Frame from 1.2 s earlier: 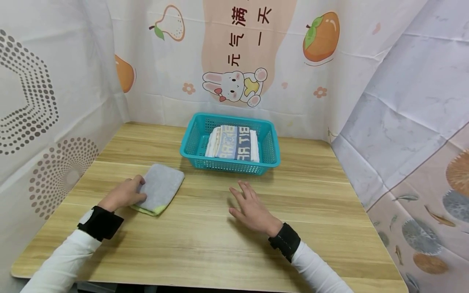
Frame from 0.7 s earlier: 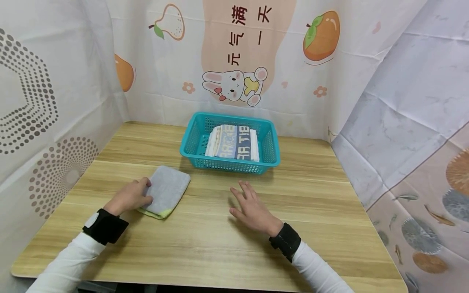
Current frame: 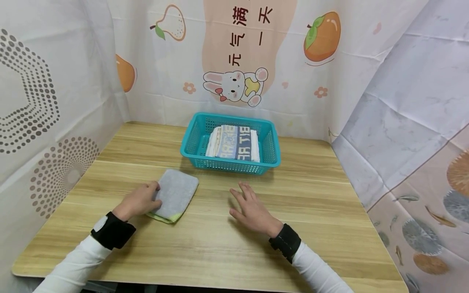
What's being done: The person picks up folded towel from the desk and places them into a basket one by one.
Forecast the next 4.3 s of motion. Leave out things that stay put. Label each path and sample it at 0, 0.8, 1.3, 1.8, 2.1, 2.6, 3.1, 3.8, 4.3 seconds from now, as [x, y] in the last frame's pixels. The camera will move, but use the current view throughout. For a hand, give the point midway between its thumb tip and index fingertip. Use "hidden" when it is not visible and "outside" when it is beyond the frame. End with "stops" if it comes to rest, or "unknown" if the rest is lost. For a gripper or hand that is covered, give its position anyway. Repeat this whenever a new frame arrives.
folded gray towel with green trim: [174, 195] [193, 201] [203, 203] [211, 205] [211, 206] [213, 212] [217, 207] [225, 168] [231, 136]
left hand: [161, 198] [182, 202] [193, 206] [198, 204] [201, 196] [209, 200] [213, 201] [221, 163] [229, 130]
right hand: [235, 201] [233, 202] [231, 204] [227, 210] [232, 202] [227, 204] [232, 200] [243, 163] [247, 133]

